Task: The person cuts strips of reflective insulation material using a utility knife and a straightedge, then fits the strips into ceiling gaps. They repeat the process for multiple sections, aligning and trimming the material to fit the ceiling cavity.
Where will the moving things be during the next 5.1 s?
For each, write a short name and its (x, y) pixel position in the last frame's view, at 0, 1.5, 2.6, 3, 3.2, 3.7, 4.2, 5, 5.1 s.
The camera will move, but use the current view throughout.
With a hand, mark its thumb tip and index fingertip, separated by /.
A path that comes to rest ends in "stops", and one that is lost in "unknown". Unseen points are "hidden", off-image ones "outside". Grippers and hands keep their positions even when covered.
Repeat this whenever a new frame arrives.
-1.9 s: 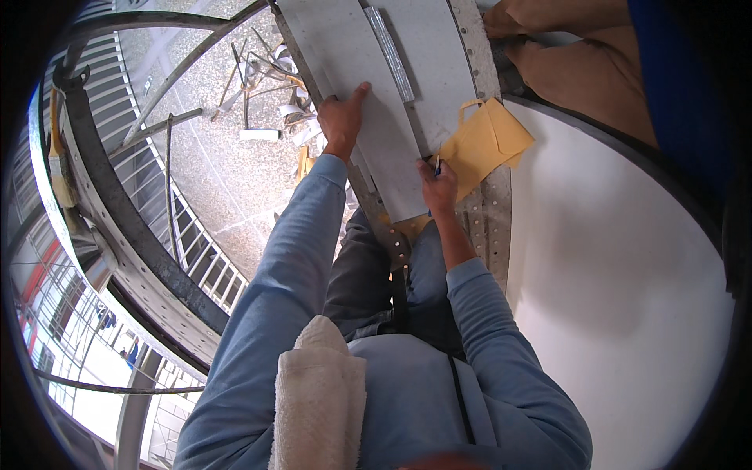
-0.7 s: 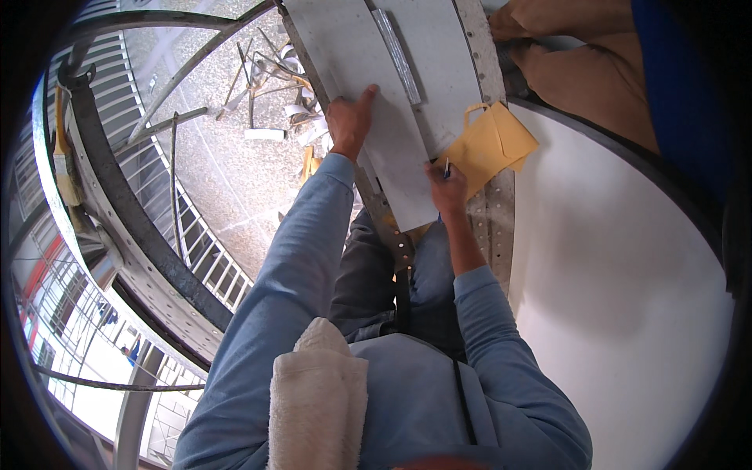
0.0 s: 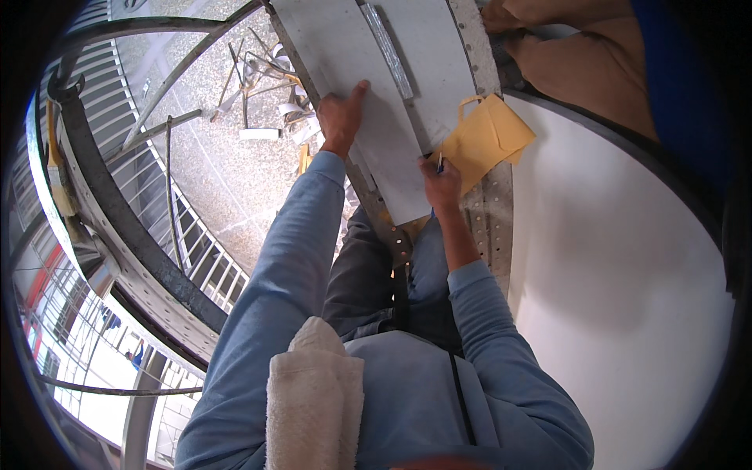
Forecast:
long grey straightedge board: (365, 100) (360, 88) stops
blue utility knife: (439, 166) (440, 128) (365, 22) (381, 55) (390, 68) (412, 103) (366, 18) (398, 94) (409, 122)
left hand: (366, 84)/(341, 100) (389, 96)/(373, 50) stops
right hand: (420, 160)/(430, 169) (441, 134)/(443, 127) (376, 26)/(390, 23) (388, 60)/(399, 53) (401, 91)/(411, 84) (418, 109)/(430, 104) (374, 24)/(385, 18) (406, 104)/(414, 96) (416, 133)/(425, 126)

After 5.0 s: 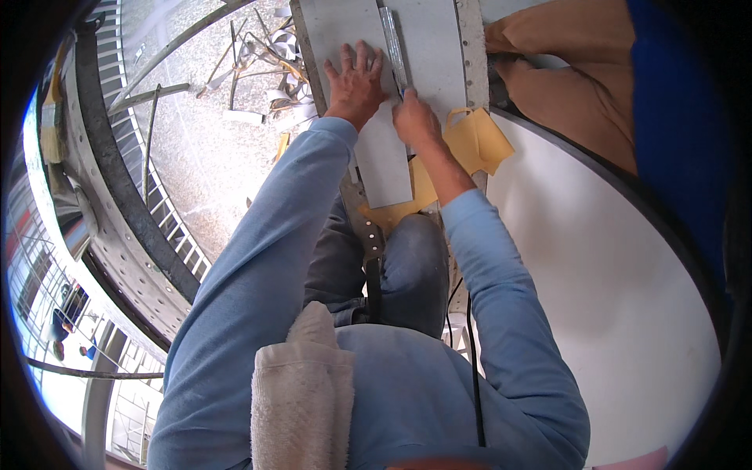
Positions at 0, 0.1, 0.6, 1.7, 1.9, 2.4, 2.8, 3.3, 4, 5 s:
blue utility knife: (402, 94) (406, 121) (399, 35) (413, 157) (438, 113) (456, 77) stops
narrow silver insulation strip: (394, 53) (394, 53) (394, 53) (394, 53) (394, 53) (370, 20) (374, 39) (381, 44) (432, 110) (277, 145)
right hand: (399, 105)/(407, 100) (404, 134)/(413, 128) (391, 38)/(401, 37) (409, 160)/(418, 153) (428, 120)/(444, 110) (376, 43)/(401, 40) (384, 44)/(403, 42) (392, 43)/(402, 45) (445, 64)/(445, 66) (390, 144)/(411, 144)

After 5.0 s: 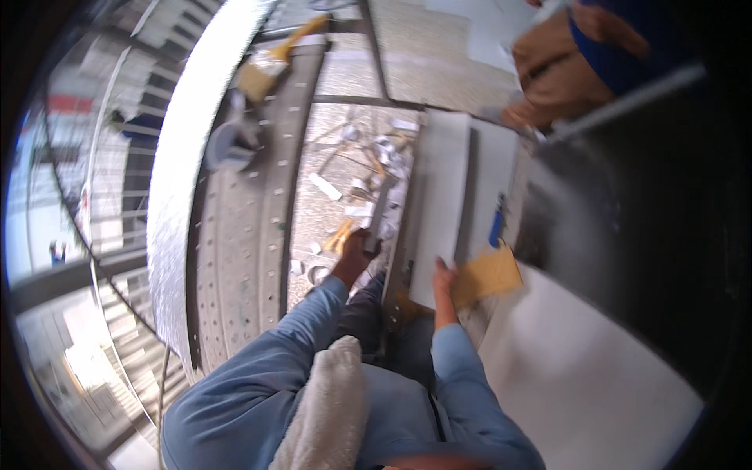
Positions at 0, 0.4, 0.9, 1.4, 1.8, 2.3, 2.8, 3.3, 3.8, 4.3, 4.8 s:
long grey straightedge board: (439, 206) (482, 191) (259, 293) (327, 234) stops
blue utility knife: (497, 222) (497, 222) (497, 222) (497, 222) (497, 222) (497, 222) (496, 218) (505, 218) (463, 243) (461, 239) (458, 184)
narrow silver insulation strip: (378, 214) (389, 220) (387, 245) (384, 269) (383, 286) (399, 246) (441, 198) (450, 195) (446, 193) stops
wide silver insulation piece: hidden (449, 188) (449, 188) (449, 188) (456, 179) (231, 238) (257, 226) stops
left hand: (369, 231)/(371, 230) (379, 243)/(378, 240) (412, 271)/(416, 264) (394, 258)/(395, 248) (386, 270)/(383, 259) (398, 243)/(396, 238) (443, 178)/(439, 172) (437, 201)/(429, 194) (449, 189)/(435, 167) (448, 187)/(433, 174) (444, 187)/(450, 163)
right hand: (436, 255)/(449, 262) (507, 266)/(510, 271) (267, 264)/(297, 228) (324, 211)/(343, 200) (429, 208)/(467, 189) (285, 253)/(259, 214) (485, 227)/(506, 225) (496, 225)/(503, 224) (453, 240)/(462, 243) (452, 238)/(459, 240) (454, 186)/(460, 184)

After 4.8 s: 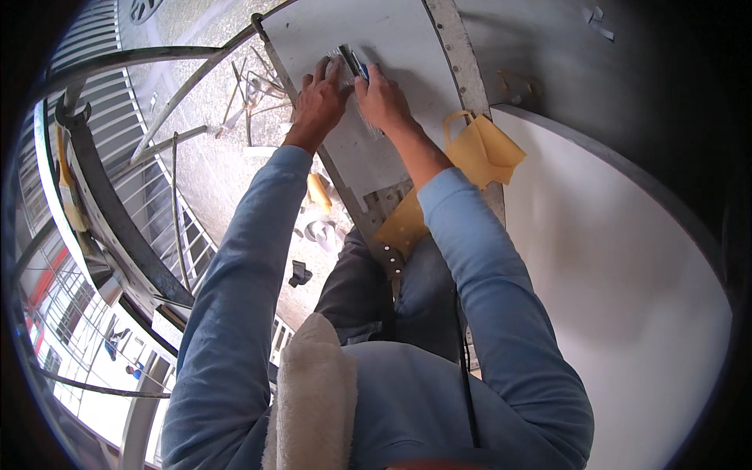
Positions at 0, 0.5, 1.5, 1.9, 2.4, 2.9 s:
blue utility knife: (363, 73) (353, 63) (361, 80) (372, 106) (363, 103) (367, 120)
left hand: (350, 87)/(338, 56) (350, 82)/(338, 51) (355, 84)/(341, 50) (355, 83)/(337, 55) (353, 104)/(334, 65) (353, 109)/(333, 64)
right hand: (358, 79)/(368, 70) (351, 74)/(362, 62) (364, 93)/(373, 82) (372, 115)/(381, 101) (363, 112)/(374, 99) (365, 127)/(378, 112)

